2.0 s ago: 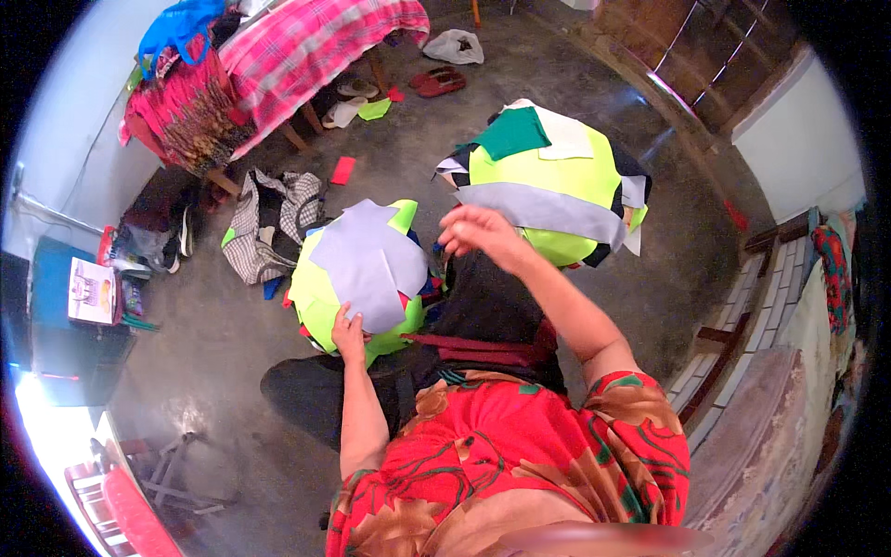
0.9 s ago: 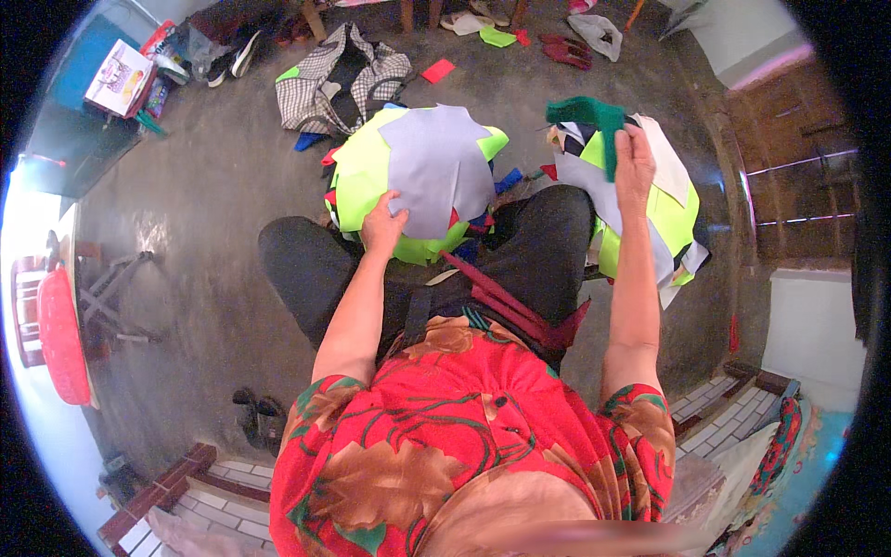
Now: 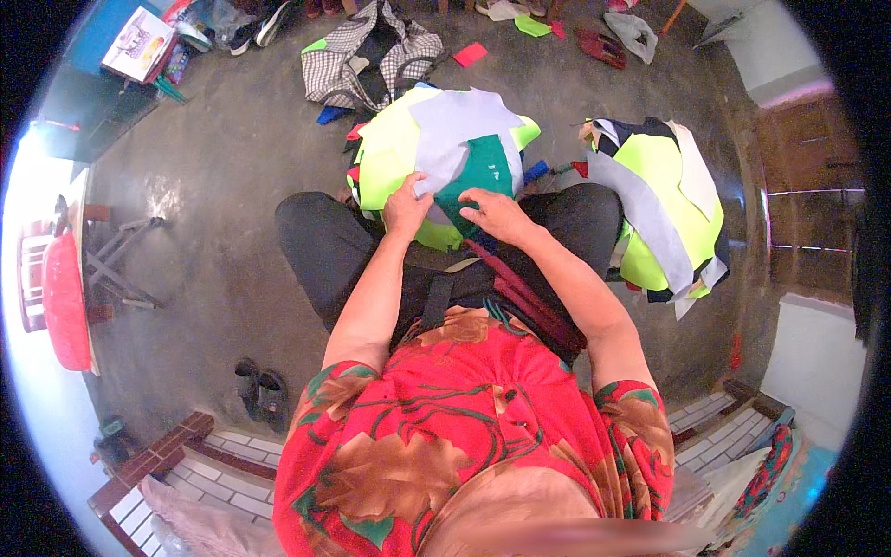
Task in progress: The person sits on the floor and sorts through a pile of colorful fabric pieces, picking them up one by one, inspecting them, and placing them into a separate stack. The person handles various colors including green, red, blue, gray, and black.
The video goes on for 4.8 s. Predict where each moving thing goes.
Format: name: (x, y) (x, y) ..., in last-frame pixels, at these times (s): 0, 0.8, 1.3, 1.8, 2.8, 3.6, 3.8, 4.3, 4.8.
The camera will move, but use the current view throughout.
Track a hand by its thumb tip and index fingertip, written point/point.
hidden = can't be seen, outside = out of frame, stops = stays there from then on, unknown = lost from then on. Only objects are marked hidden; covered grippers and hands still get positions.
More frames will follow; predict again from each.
dark green fabric piece: (477, 178) (476, 181) (478, 187) (494, 188) stops
off-white fabric piece: (695, 170) (695, 170) (695, 170) (697, 171) (702, 147) (546, 174) (529, 179) (500, 172) (430, 189)
left hand: (431, 198)/(422, 178) (431, 198)/(415, 178) (426, 194)/(411, 175) (428, 197)/(412, 178) (431, 198)/(414, 179) (429, 191)/(413, 177) (449, 180)/(428, 161) (482, 190)/(479, 160) (401, 201)/(394, 187)
right hand: (467, 212)/(467, 201) (474, 197)/(478, 182) (481, 188)/(483, 171) (670, 185)/(687, 173) (731, 152)/(729, 148) (569, 151)/(552, 148) (560, 151)/(548, 149) (541, 156)/(530, 154) (534, 154)/(522, 156)

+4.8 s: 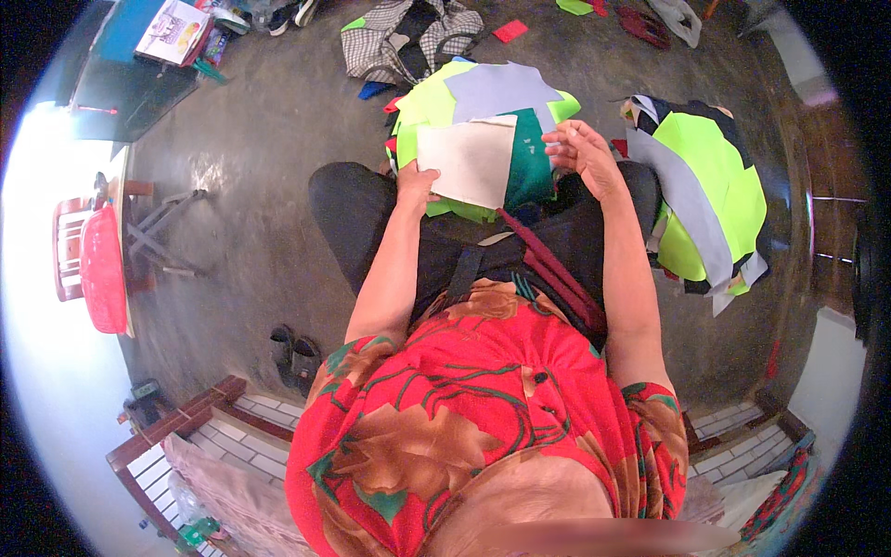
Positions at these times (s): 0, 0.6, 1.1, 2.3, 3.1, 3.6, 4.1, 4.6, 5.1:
off-white fabric piece: (468, 162) (472, 160) (469, 160) (462, 136) stops
long gray fabric strip: (691, 207) (691, 207) (691, 207) (691, 207) (674, 206) (685, 212) (696, 214) (689, 98) (494, 74)
left hand: (439, 173)/(433, 160) (459, 172)/(452, 148) (442, 167)/(430, 152) (472, 177)/(461, 145) (468, 176)/(458, 144) (472, 178)/(463, 146) (475, 178)/(465, 147) (472, 160)/(462, 142) (400, 135)/(456, 122)
right hand: (570, 128)/(559, 130) (571, 128)/(561, 130) (572, 130)/(561, 130) (581, 146)/(572, 139) (707, 292)/(713, 297) (709, 290)/(707, 290) (758, 299)/(764, 302) (779, 89)/(789, 68) outside

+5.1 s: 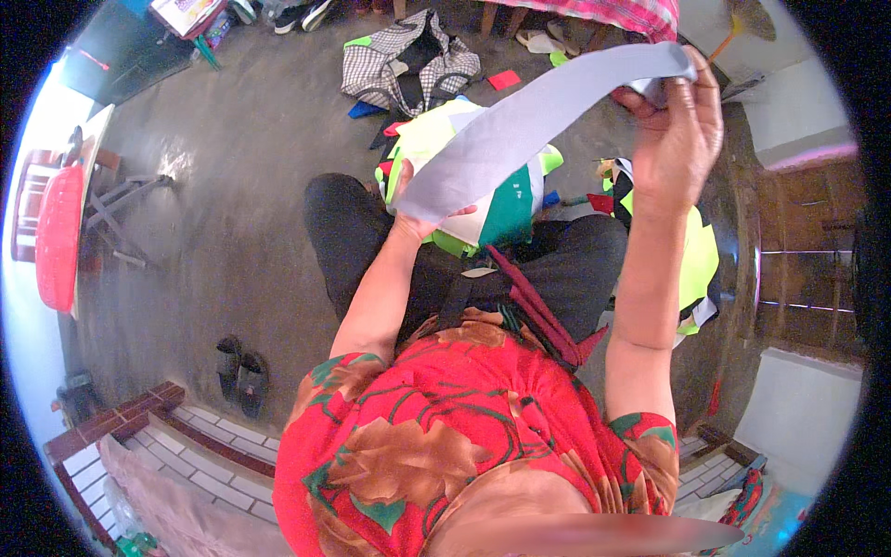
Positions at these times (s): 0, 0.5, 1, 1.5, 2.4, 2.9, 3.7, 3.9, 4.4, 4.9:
long gray fabric strip: (526, 123) (498, 190) (494, 190) (477, 204) (470, 201) (473, 201) (467, 201) (468, 198) (481, 187) (479, 183)
left hand: (403, 159)/(455, 157) (425, 179)/(440, 186) (430, 198)/(422, 180) (409, 193)/(401, 175) (442, 210)/(438, 183) (453, 229)/(453, 204) (432, 214)/(433, 206) (435, 201)/(435, 195) (474, 155)/(471, 150) (485, 148)/(483, 147)
right hand: (674, 77)/(682, 53) (588, 165)/(591, 154) (590, 178)/(593, 168) (572, 192)/(575, 178) (533, 205)/(540, 195) (567, 188)/(570, 174) (546, 201)/(546, 198) (538, 210)/(543, 198) (516, 217)/(541, 192) (547, 200)/(548, 195)

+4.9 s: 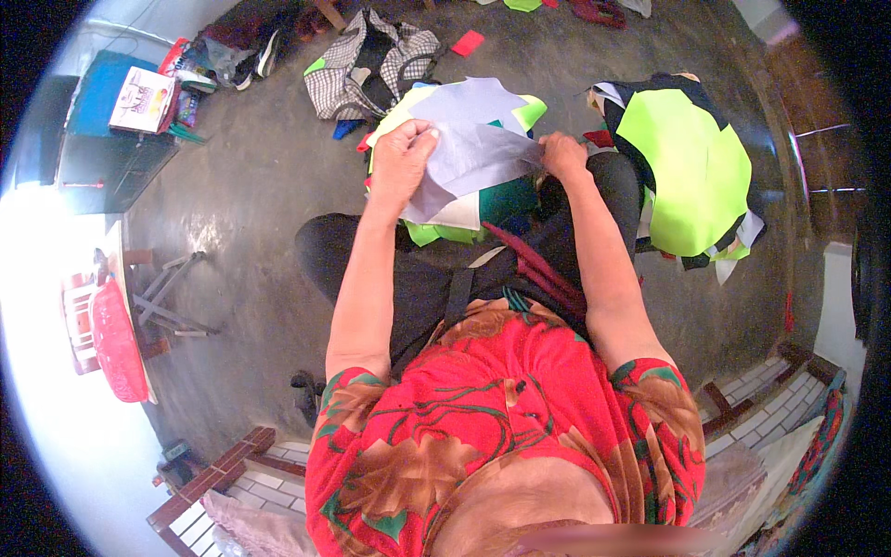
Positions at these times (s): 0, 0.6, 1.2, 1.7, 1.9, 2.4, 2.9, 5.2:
long gray fabric strip: (466, 162) (458, 183) (453, 184) (447, 187) (449, 187) (458, 177) (464, 175) (471, 178)
neon yellow-green fabric piece: (691, 199) (691, 199) (691, 199) (691, 199) (691, 199) (691, 199) (691, 199) (537, 187)
left hand: (436, 136)/(436, 135) (384, 199)/(383, 188) (393, 192)/(382, 185) (366, 196)/(356, 183) (378, 185)/(369, 173) (421, 204)/(411, 193) (420, 202)/(411, 194) (493, 200)/(506, 188)
right hand: (545, 153)/(546, 147) (551, 132)/(556, 118) (514, 167)/(516, 162) (513, 170)/(514, 163) (514, 171)/(516, 164) (513, 158)/(520, 141) (654, 167)/(672, 147) (577, 153)/(562, 135)

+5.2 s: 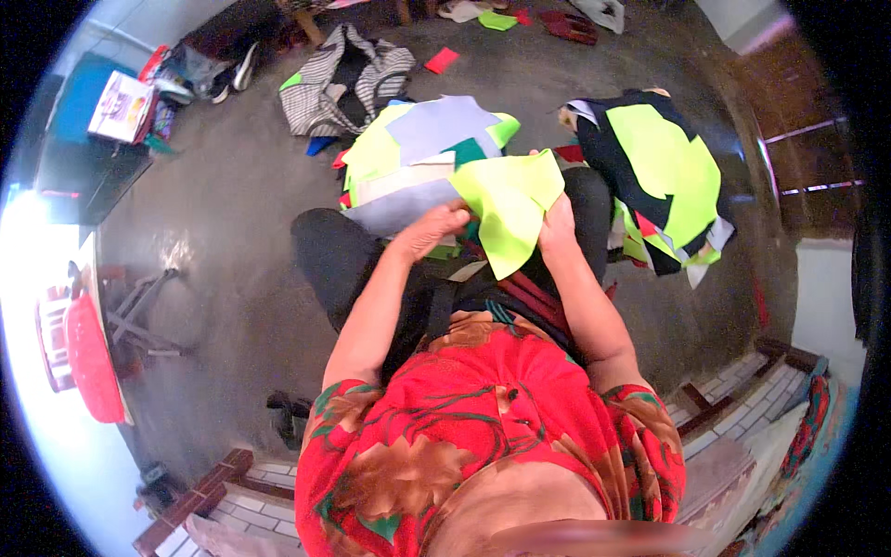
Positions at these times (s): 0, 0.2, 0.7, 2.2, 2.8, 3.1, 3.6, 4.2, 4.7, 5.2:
neon yellow-green fabric piece: (511, 202) (511, 204) (475, 184) (389, 161) (396, 152) stops
neon yellow-green fabric piece: (695, 191) (695, 191) (695, 191) (695, 191) (695, 191) (695, 191) (695, 191) (700, 185) (699, 186) (582, 152)
left hand: (468, 216)/(480, 204) (485, 225)/(489, 214) (416, 172)/(422, 157) (344, 184)/(337, 157) (404, 194)/(396, 163) (415, 206)/(405, 172) (412, 207)/(405, 173) (414, 205)/(407, 170) (424, 201)/(413, 170) (419, 202)/(402, 183)
right hand: (550, 168)/(535, 151) (537, 172)/(521, 159) (546, 167)/(522, 161) (517, 179)/(505, 177) (515, 179)/(507, 177) (509, 177)/(498, 175) (649, 178)/(665, 166) (669, 196)/(690, 190) (692, 201)/(701, 198) (611, 116)/(602, 110)

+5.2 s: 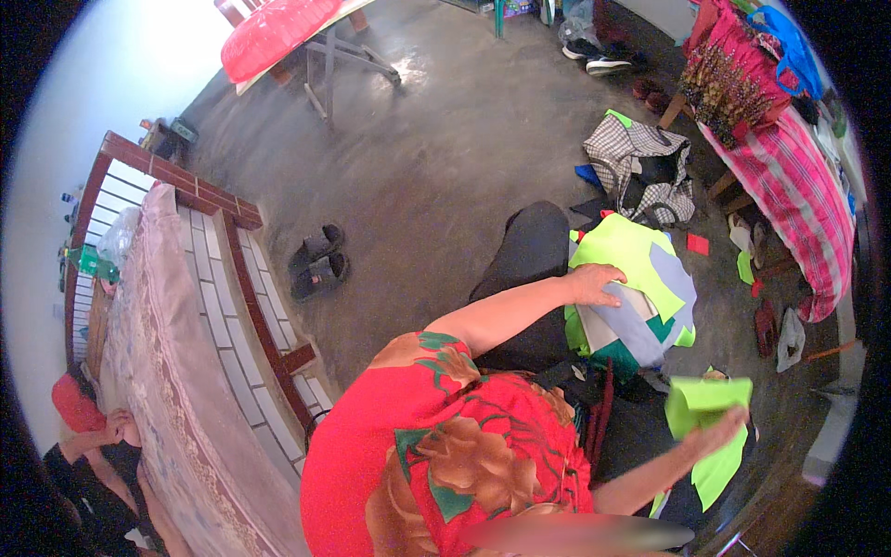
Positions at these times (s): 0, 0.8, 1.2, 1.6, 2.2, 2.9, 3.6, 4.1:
neon yellow-green fabric piece: (706, 407) (633, 326) (652, 314) (646, 303) (667, 312) stops
neon yellow-green fabric piece: (717, 471) (717, 471) (717, 471) (717, 471) (717, 471) (725, 463) (637, 345) (632, 343)
left hand: (616, 304)/(621, 280) (619, 290)/(619, 280) (615, 280)/(621, 263) (602, 281)/(608, 270) (595, 277)/(604, 265) (597, 272)/(605, 259) (619, 303)/(623, 296) (630, 324)/(639, 303)
right hand: (737, 411)/(736, 402) (662, 343)/(667, 337) (673, 349)/(685, 343) (623, 341)/(646, 326) (670, 352)/(697, 343) (712, 431)/(729, 434) (668, 351)/(655, 339) (648, 345)/(633, 334)

